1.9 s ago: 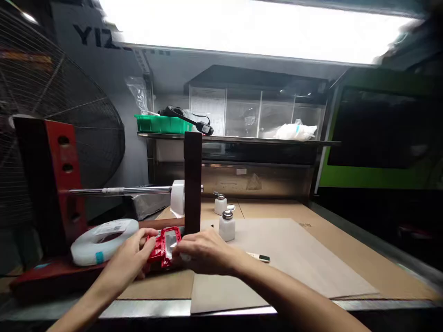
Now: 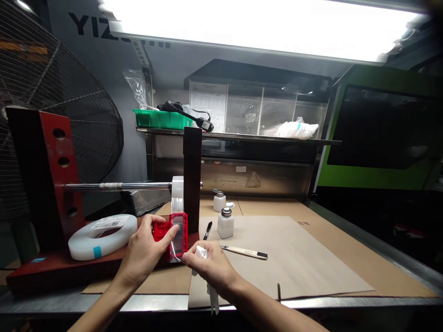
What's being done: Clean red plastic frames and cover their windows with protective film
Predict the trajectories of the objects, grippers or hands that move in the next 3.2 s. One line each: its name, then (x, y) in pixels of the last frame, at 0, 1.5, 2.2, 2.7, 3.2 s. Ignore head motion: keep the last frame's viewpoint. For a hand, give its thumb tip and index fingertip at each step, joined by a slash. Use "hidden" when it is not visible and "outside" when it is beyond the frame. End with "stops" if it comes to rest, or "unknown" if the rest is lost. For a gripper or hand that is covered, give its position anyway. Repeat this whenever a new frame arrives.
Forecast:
red plastic frame: (174, 235) (171, 238) (168, 238) (165, 239) (163, 243)
white wiping cloth: (207, 272) hidden (250, 247) hidden hidden
metal utility knife: (244, 252) (244, 252) (235, 241) (193, 214) (195, 218)
left hand: (176, 224)/(164, 223) (162, 221)/(159, 221) (173, 218)/(162, 225) (170, 220)/(159, 228) (168, 222)/(157, 230)
right hand: (182, 258)/(189, 264) (195, 239)/(182, 213) (244, 245)/(242, 247) (203, 214)/(208, 217) (216, 220)/(212, 225)

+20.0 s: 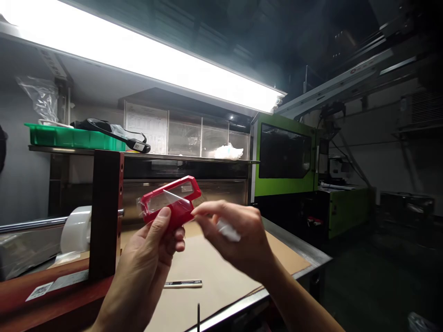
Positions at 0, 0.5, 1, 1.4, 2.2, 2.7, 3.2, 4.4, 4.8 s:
red plastic frame: (170, 203) (161, 200) (166, 201) (166, 200) (154, 201) (154, 203) (166, 156) (143, 150) (143, 205)
white wiping cloth: (228, 231) (221, 219) (215, 223) (197, 237) (205, 231) (199, 236) (188, 221) (186, 223) (182, 253)
left hand: (178, 208)/(180, 211) (170, 209)/(173, 213) (171, 209)/(178, 216) (170, 213)/(176, 213) (153, 226)/(157, 219) (160, 227)/(160, 218) (167, 175)/(175, 171) (148, 169)/(151, 157) (144, 219)/(142, 213)
right hand: (199, 219)/(194, 216) (194, 213)/(192, 194) (195, 213)/(191, 214) (183, 224)/(178, 223) (188, 175)/(185, 197) (188, 181)/(187, 197) (176, 165)/(186, 181) (179, 163)/(171, 173) (169, 209)/(172, 222)

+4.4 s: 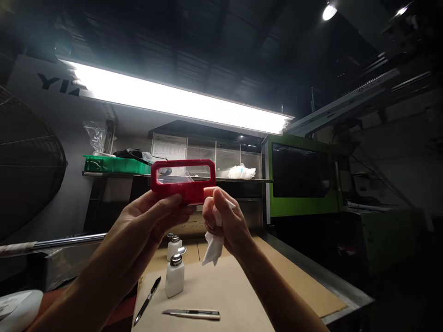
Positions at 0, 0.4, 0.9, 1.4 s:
red plastic frame: (183, 182) (177, 224) (181, 245) (196, 266)
white wiping cloth: (214, 242) (208, 270) (212, 289) (222, 315)
left hand: (189, 196)/(186, 186) (180, 237)/(175, 231) (183, 258)/(183, 248) (188, 296)/(177, 285)
right hand: (208, 191)/(201, 198) (197, 228)/(198, 241) (200, 244)/(200, 258) (214, 264)/(215, 282)

